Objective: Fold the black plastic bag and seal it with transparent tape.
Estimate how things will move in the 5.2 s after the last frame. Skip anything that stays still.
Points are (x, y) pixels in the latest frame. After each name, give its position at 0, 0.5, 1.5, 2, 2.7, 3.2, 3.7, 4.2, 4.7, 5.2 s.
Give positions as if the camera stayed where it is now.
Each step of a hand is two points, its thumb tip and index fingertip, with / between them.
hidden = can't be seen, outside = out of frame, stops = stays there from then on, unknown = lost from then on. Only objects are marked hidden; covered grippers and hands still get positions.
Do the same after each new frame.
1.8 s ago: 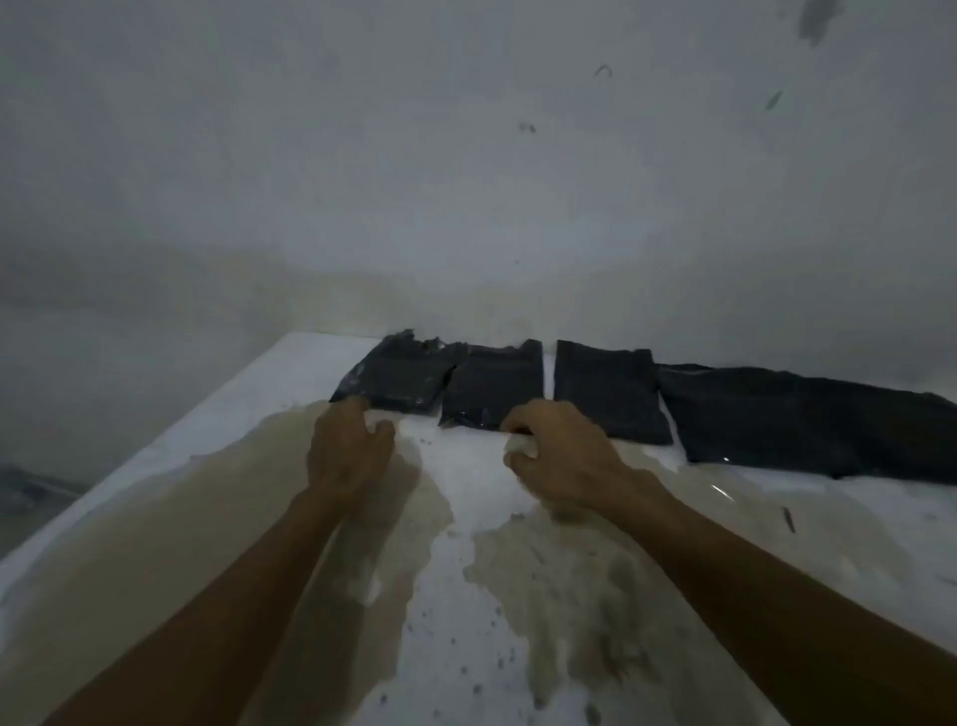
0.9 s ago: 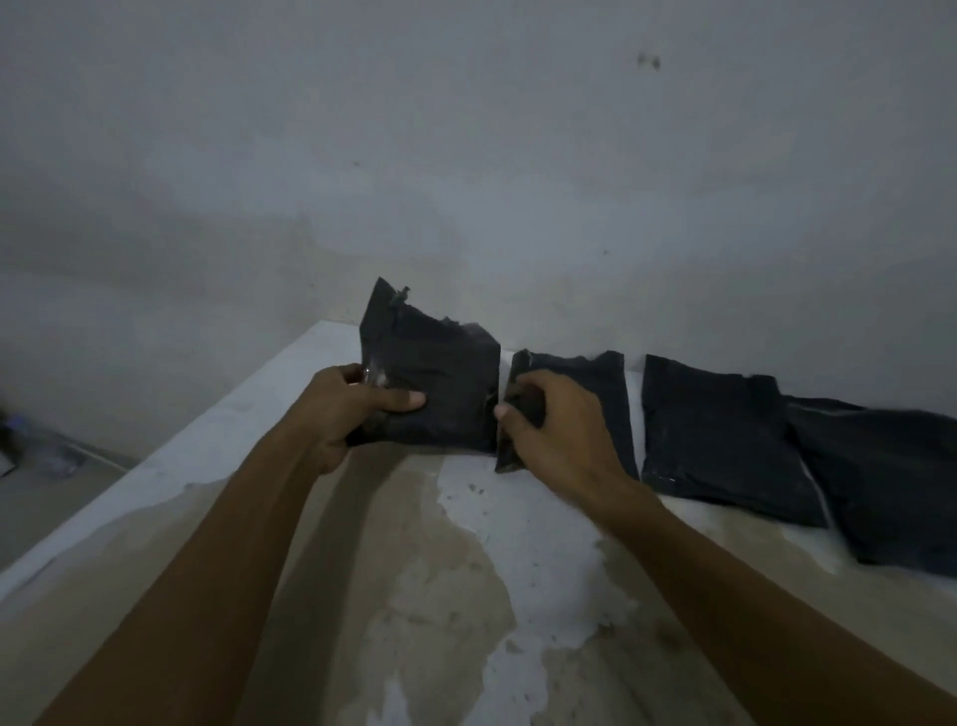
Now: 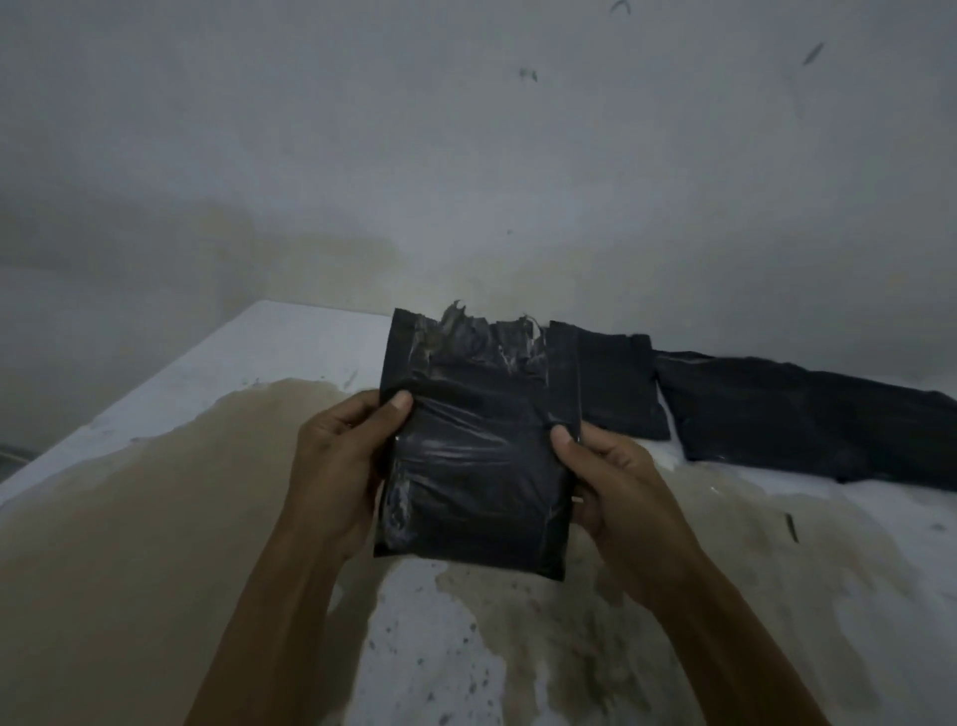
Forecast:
black plastic bag with ragged edge: (478, 446) (510, 468) (511, 525) (515, 522) (498, 488) (490, 503) (471, 513) (481, 518) (495, 516) (497, 515)
left hand: (408, 403)/(422, 398) (462, 454)/(461, 424) (461, 479)/(462, 441) (421, 474)/(437, 486) (438, 476)/(415, 455) (457, 507)/(423, 464) (441, 514)/(421, 472) (441, 517)/(455, 465) (486, 560)/(484, 527) (497, 560)/(490, 543)
right hand: (554, 429)/(522, 426) (587, 448)/(556, 435) (594, 494)/(591, 508) (617, 501)/(614, 504) (560, 512)/(573, 423) (531, 511)/(568, 422) (524, 549)/(506, 493) (523, 554)/(509, 498) (509, 558)/(505, 522) (524, 585)/(510, 544)

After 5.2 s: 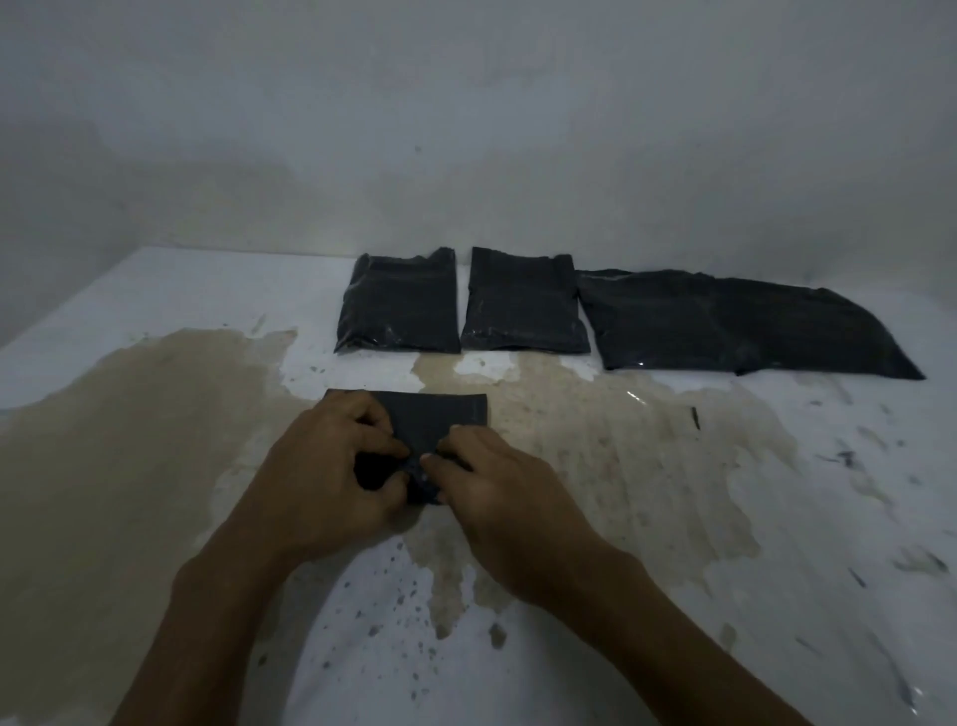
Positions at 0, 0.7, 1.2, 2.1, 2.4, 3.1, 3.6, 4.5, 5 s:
black plastic bag with ragged edge: (416, 439) (396, 443) stops
strip of transparent tape: hidden hidden hidden hidden (568, 421) (532, 385) (409, 388) (384, 379) (388, 416)
left hand: (415, 480)/(412, 467) (538, 366)/(547, 364) (514, 389)/(516, 398) (536, 383)/(542, 387) (559, 348)/(564, 356) (488, 278)/(467, 258) (280, 342)/(279, 329) (278, 395)/(290, 397) (287, 418)/(304, 421)
right hand: (449, 501)/(433, 466) (628, 437)/(606, 412) (637, 442)/(616, 417) (634, 435)/(618, 401) (627, 436)/(611, 413) (576, 491)/(565, 486) (511, 406)/(511, 424) (467, 362)/(472, 346) (468, 398)/(470, 381)

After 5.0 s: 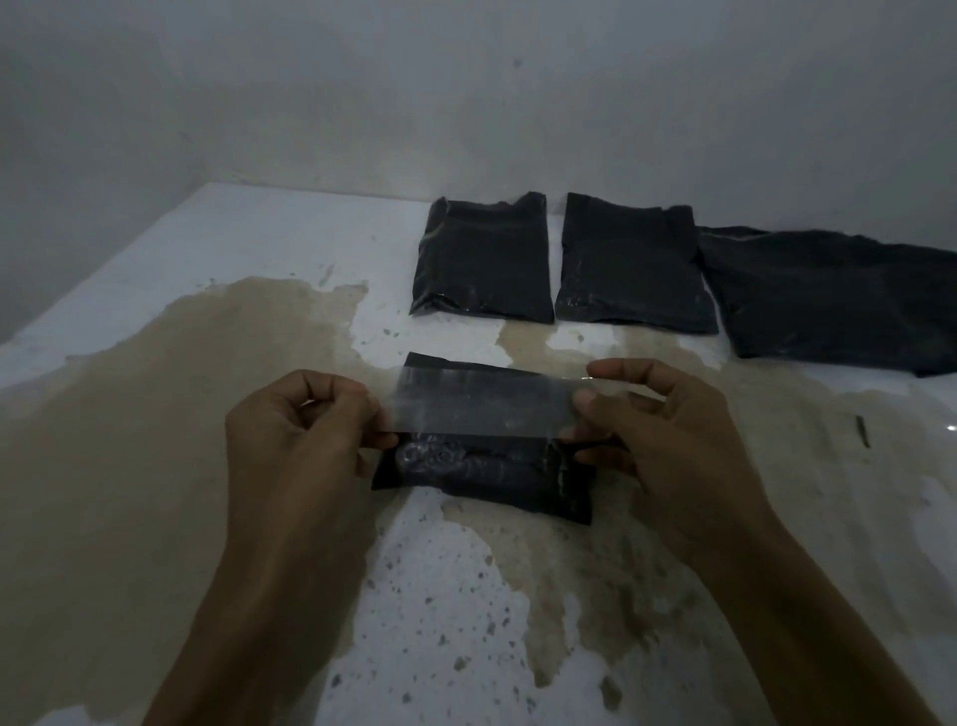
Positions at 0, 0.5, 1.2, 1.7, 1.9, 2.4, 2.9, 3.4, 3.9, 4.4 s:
strip of transparent tape: (481, 404) (487, 414) (495, 446) (494, 453) (495, 456) (494, 460) (480, 457) (478, 465) (475, 471) (537, 453)
left hand: (364, 398)/(384, 403) (402, 375)/(388, 413) (425, 418)/(391, 448) (429, 432)/(388, 452) (434, 440)/(391, 454) (445, 452)/(377, 440) (386, 432)/(391, 444) (392, 467)/(376, 446) (396, 503)/(387, 436) (518, 485)/(521, 482)
right hand: (580, 389)/(582, 367) (569, 400)/(587, 366) (569, 432)/(595, 382) (565, 431)/(590, 379) (564, 440)/(589, 379) (559, 448)/(583, 387) (558, 451)/(578, 392) (545, 444)/(580, 387) (527, 456)/(577, 390) (528, 456)/(576, 393)

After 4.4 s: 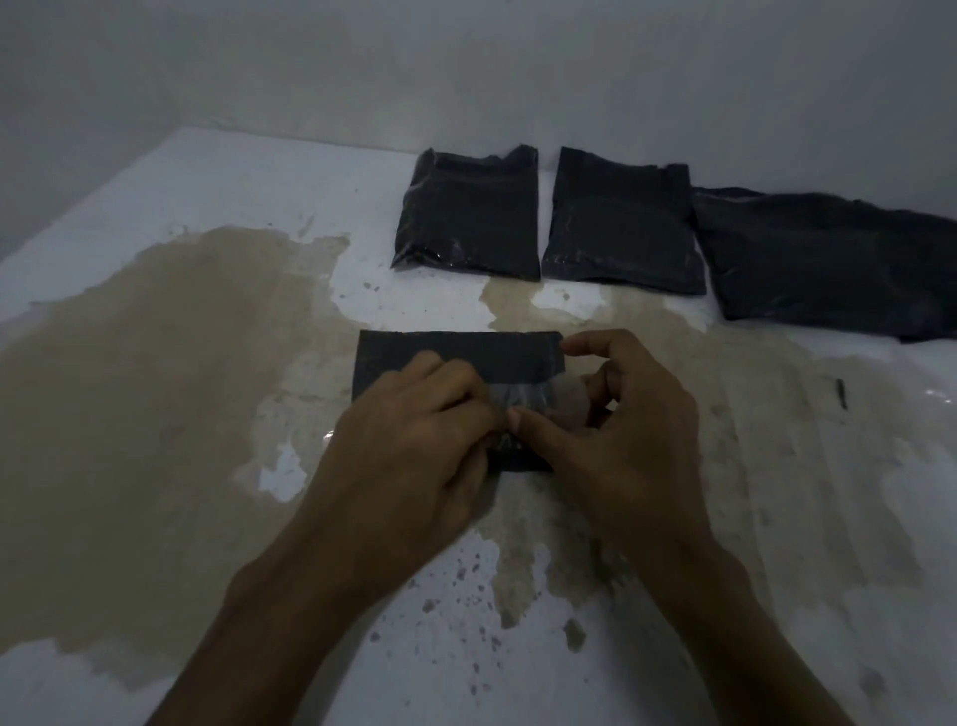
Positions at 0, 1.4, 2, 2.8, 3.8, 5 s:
black plastic bag with ragged edge: (471, 386) (475, 407) (494, 366) (487, 353) (488, 354) (565, 258)
strip of transparent tape: (511, 404) (496, 418) (538, 351) (530, 315) (534, 319) (545, 287)
left hand: (491, 434)/(495, 434) (538, 430)/(529, 328) (575, 388)/(521, 274) (567, 331)/(516, 249) (559, 341)/(509, 256) (604, 340)/(550, 289)
right hand: (502, 407)/(553, 344) (550, 421)/(593, 371) (594, 330)/(573, 347) (585, 327)/(598, 286) (572, 330)/(557, 290) (670, 323)/(617, 312)

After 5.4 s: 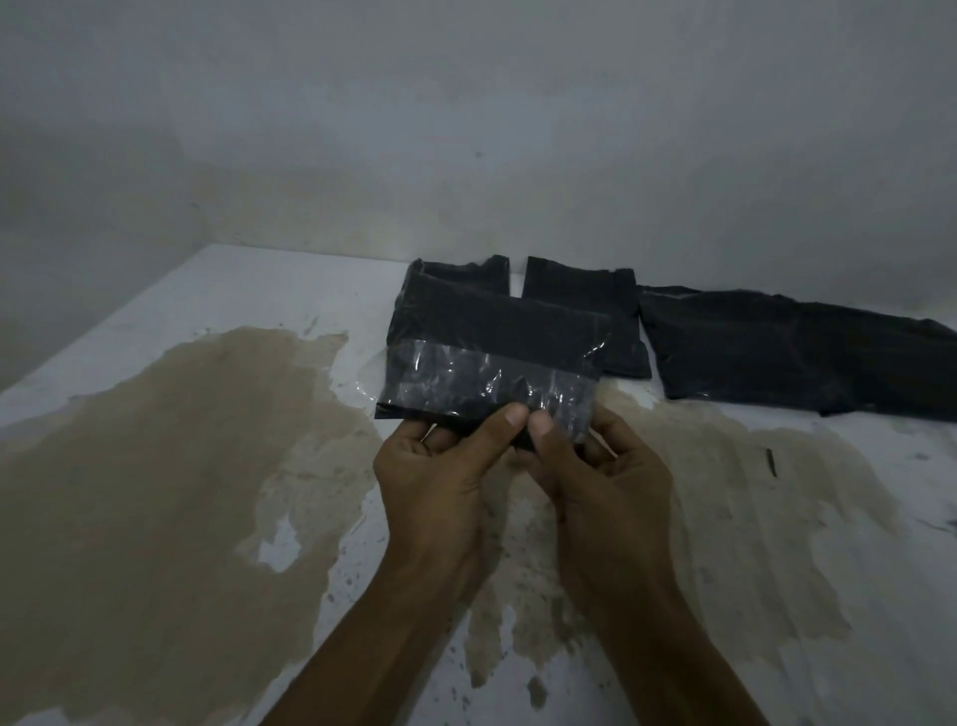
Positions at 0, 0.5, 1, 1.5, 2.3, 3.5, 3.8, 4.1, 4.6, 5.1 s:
black plastic bag with ragged edge: (495, 359) (517, 347) (520, 351) (504, 360) (457, 363) (529, 427) (514, 439) (488, 451) (473, 454) (522, 430)
strip of transparent tape: (486, 383) (502, 370) (507, 374) (491, 380) (450, 390) (514, 420) (485, 431) (467, 444) (449, 444) (499, 420)
left hand: (520, 417)/(499, 389) (477, 382)/(503, 376) (457, 365)/(489, 360) (421, 353)/(464, 352) (422, 357)/(423, 298) (484, 371)/(522, 366) (472, 391)/(504, 403) (456, 420)/(485, 391) (422, 419)/(460, 389) (496, 428)/(490, 387)
right hand: (539, 419)/(542, 397) (563, 415)/(565, 390) (558, 421)/(562, 402) (585, 398)/(547, 417) (499, 427)/(540, 362) (511, 442)/(535, 389) (492, 456)/(508, 405) (483, 456)/(488, 408) (477, 460)/(483, 424) (517, 435)/(525, 403)

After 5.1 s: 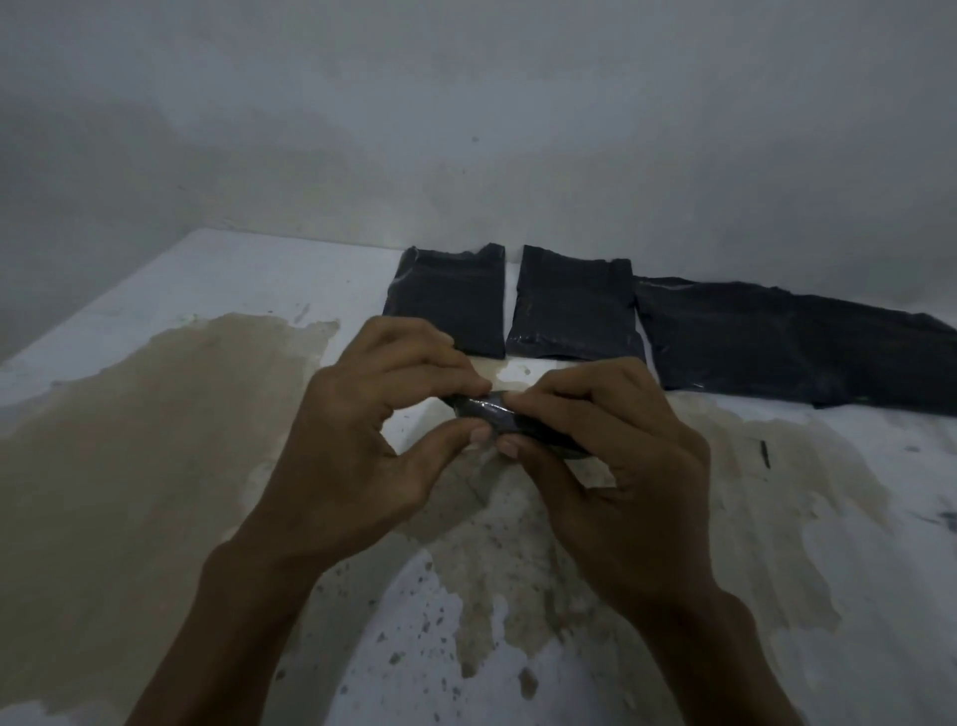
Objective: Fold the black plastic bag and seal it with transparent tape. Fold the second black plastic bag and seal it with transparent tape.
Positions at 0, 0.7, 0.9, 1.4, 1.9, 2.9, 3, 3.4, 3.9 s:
black plastic bag with ragged edge: (516, 419) (516, 417) (518, 352) (525, 348) (508, 357) (393, 443) (367, 414) (323, 288) (327, 262)
strip of transparent tape: (492, 409) (493, 408) (491, 394) (519, 369) (508, 377) (404, 420) (379, 397) (330, 272) (346, 249)
left hand: (489, 416)/(484, 375) (472, 399)/(469, 386) (421, 350)/(417, 344) (415, 370)/(433, 373) (455, 390)/(460, 384) (432, 478)/(378, 360) (411, 451)/(344, 352) (367, 298)/(303, 264) (367, 266)/(316, 242)
right hand: (511, 425)/(519, 392) (495, 427)/(515, 360) (498, 415)/(610, 274) (598, 392)/(577, 387) (601, 384)/(565, 391) (463, 349)/(450, 399) (452, 344)/(437, 389) (417, 382)/(438, 345) (423, 388)/(450, 377)

